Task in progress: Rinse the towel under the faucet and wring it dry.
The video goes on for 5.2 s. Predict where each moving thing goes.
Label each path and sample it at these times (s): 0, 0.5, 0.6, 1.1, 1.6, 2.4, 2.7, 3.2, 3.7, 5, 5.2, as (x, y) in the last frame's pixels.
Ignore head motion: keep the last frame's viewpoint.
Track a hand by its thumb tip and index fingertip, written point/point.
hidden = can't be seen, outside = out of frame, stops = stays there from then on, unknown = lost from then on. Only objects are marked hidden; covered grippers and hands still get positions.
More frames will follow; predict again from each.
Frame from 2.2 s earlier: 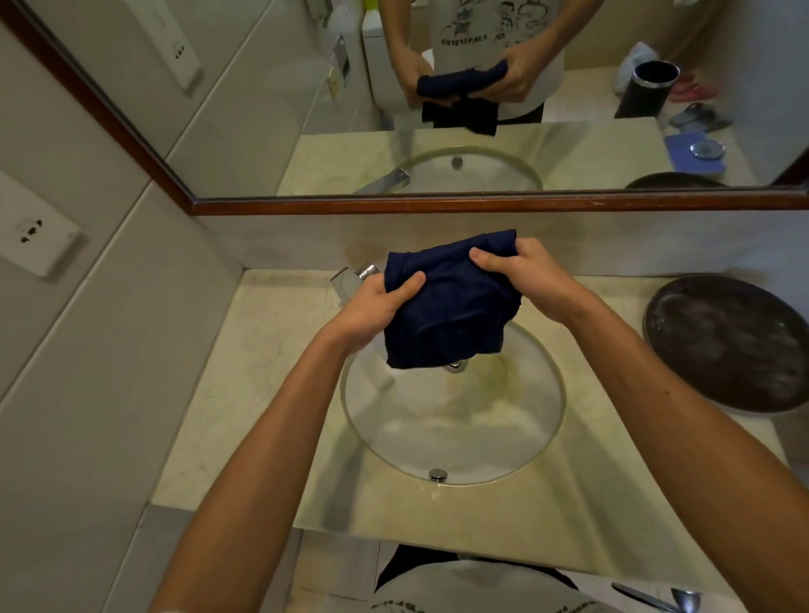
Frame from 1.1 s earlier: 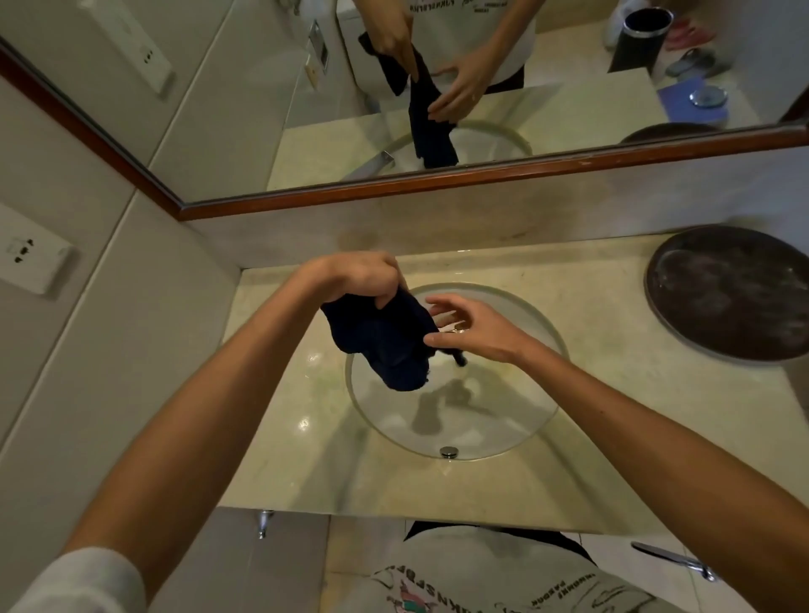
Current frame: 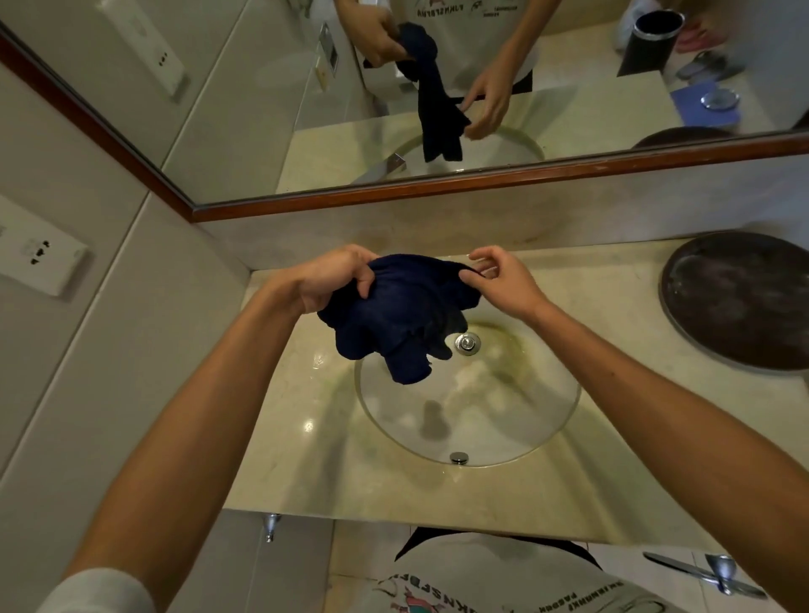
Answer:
dark blue towel: (402, 311) (411, 332) (420, 338) (455, 332) (452, 357) (442, 339) (452, 327) (447, 332) (487, 331) (452, 350) (440, 343)
left hand: (361, 296)/(387, 294) (410, 297)/(411, 308) (407, 309)/(412, 321) (439, 325)/(451, 347) (437, 331)/(430, 334) (427, 334)/(424, 319) (430, 317)/(414, 327) (462, 311)/(443, 306) (438, 282)/(463, 290) (425, 307)/(453, 318) (423, 304)/(454, 298)
right hand: (463, 275)/(470, 263) (471, 301)/(439, 318) (469, 289)/(452, 299) (462, 280)/(458, 273) (475, 324)/(463, 336) (477, 335)/(471, 301) (477, 313)/(484, 315) (464, 354)/(441, 329) (490, 345)/(490, 351) (447, 346)/(422, 355) (436, 369)/(410, 357)

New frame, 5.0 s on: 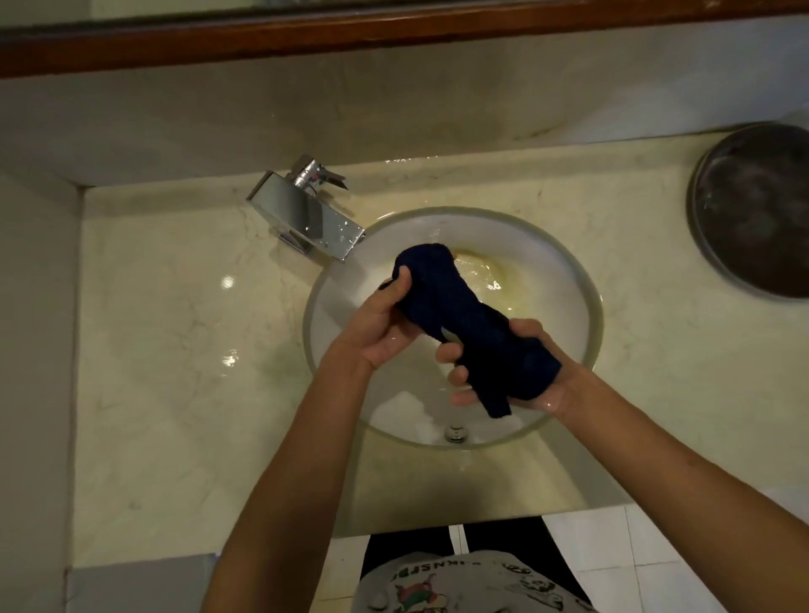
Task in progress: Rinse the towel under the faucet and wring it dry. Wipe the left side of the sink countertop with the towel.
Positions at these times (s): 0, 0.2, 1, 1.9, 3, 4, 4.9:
dark blue towel: (473, 327) (465, 327) (435, 331) (457, 325) (462, 267) (467, 307) (121, 301)
left hand: (426, 263)/(455, 267) (435, 265)/(471, 242) (438, 282)/(436, 291) (472, 249)/(481, 254) (435, 244)/(430, 252) (448, 321)/(433, 320) (46, 281)/(37, 271)
right hand: (479, 332)/(424, 335) (468, 375)/(415, 351) (417, 348)/(434, 335) (415, 355)/(438, 357) (463, 298)/(485, 271) (486, 276)/(479, 244) (108, 252)/(168, 199)

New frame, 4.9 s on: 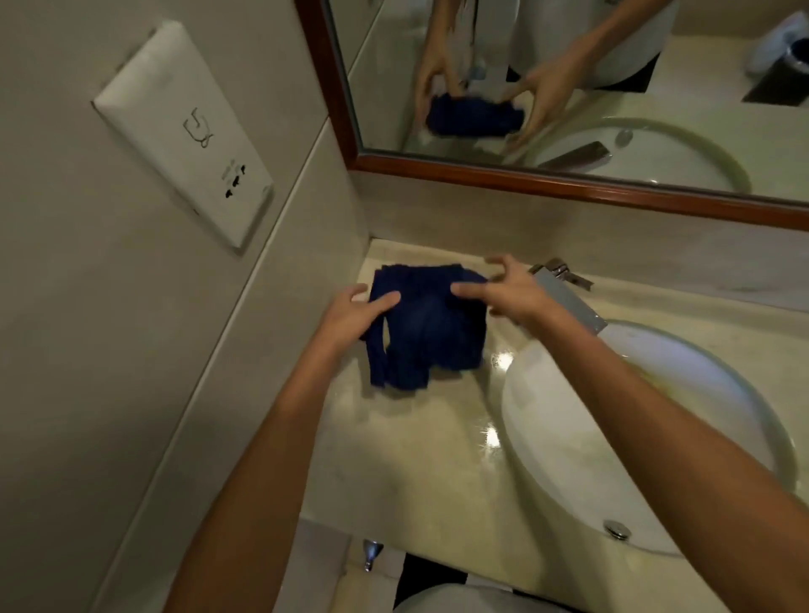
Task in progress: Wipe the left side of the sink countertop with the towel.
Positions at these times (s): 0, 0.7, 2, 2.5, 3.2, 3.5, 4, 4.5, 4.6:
dark blue towel: (427, 321) (409, 296) (396, 278) (366, 383) (486, 521) (558, 541) (430, 460) (448, 283) (448, 283)
left hand: (398, 295)/(377, 286) (431, 283)/(399, 265) (412, 273)/(390, 248) (389, 374)/(360, 345) (522, 510)/(480, 468) (590, 523)/(546, 480) (463, 441)/(418, 410) (478, 274)/(446, 252) (478, 270)/(445, 251)
right hand: (453, 290)/(479, 266) (523, 297)/(532, 269) (523, 294)/(531, 265) (526, 292)/(531, 271) stops

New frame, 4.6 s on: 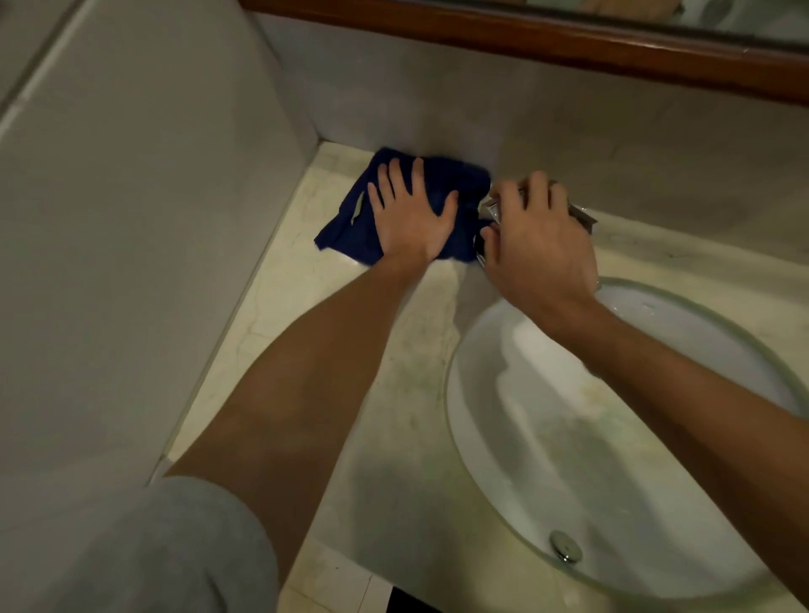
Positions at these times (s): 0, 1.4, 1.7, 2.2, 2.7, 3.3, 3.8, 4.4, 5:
dark blue towel: (410, 210) (385, 265) (419, 223) (363, 239) (365, 242) (367, 239) (367, 232) (371, 227) (367, 237)
left hand: (449, 194)/(412, 164) (414, 258)/(397, 220) (455, 217)/(449, 181) (375, 215)/(352, 189) (351, 225)/(331, 200) (342, 253)/(328, 212) (325, 258)/(327, 254) (333, 222)/(309, 247) (349, 296)/(355, 274)

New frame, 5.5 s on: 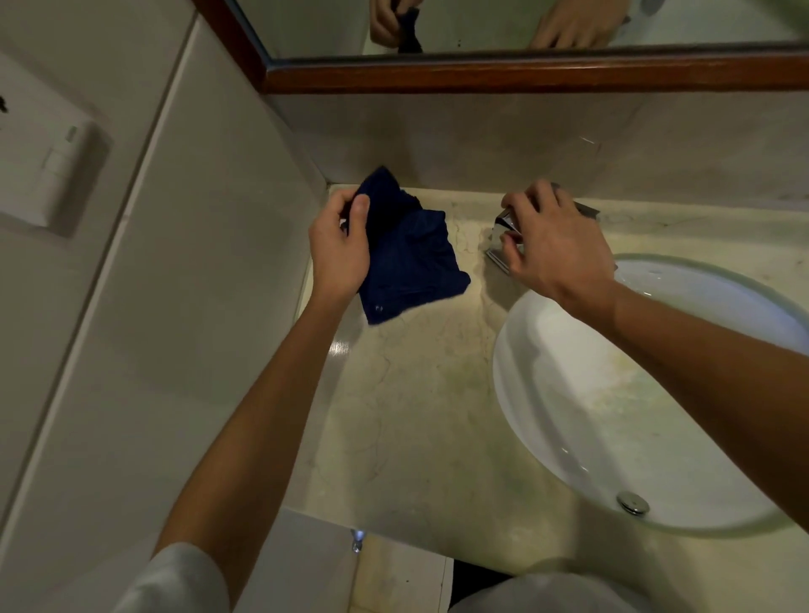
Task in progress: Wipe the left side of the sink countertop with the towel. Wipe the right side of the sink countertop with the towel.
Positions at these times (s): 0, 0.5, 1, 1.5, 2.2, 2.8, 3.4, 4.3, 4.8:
dark blue towel: (403, 250) (407, 259) (417, 282) (398, 268) (466, 209) (504, 200) (498, 196) (540, 210) (605, 215)
left hand: (361, 199)/(373, 198) (422, 314)/(410, 280) (397, 297)/(406, 294) (418, 303)/(409, 268) (485, 229)/(489, 205) (494, 205)/(503, 187) (484, 215)/(484, 194) (464, 298)/(455, 277) (464, 300)/(454, 278)
right hand: (506, 235)/(514, 204) (506, 234)/(515, 204) (506, 235)/(514, 204) (507, 235)/(517, 205) (509, 234)/(515, 205) (509, 235)/(515, 208) (508, 237)/(512, 203) (567, 239)/(570, 202) (608, 249)/(619, 197)

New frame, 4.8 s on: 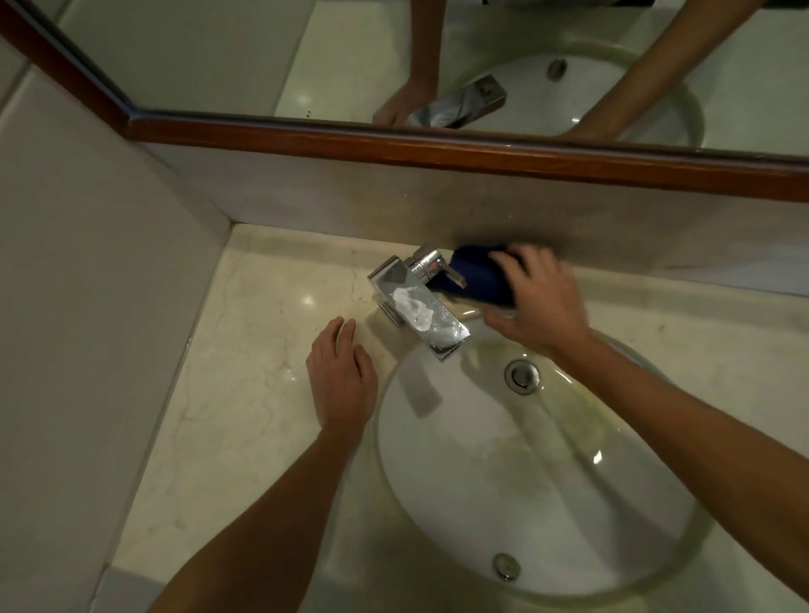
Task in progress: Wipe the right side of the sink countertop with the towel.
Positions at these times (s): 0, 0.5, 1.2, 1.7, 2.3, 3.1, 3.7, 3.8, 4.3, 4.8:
dark blue towel: (487, 274) (501, 273) (499, 286) (507, 301) (728, 314) (689, 336) (757, 510) (759, 517) (755, 535) outside
left hand: (356, 349)/(349, 326) (352, 351)/(347, 327) (354, 349)/(348, 326) (353, 349)/(349, 325) (355, 349)/(348, 326) (443, 451)/(450, 430) (480, 497)/(483, 508) (482, 499)/(484, 512) (485, 495)/(484, 513) (663, 539)/(664, 538)
right hand: (488, 307)/(499, 257) (458, 291)/(459, 267) (448, 293)/(453, 268) (458, 328)/(452, 301) (686, 310)/(691, 286) (642, 339)/(640, 308) (711, 509)/(715, 464) (714, 518)/(723, 472) (753, 511)/(777, 517) outside

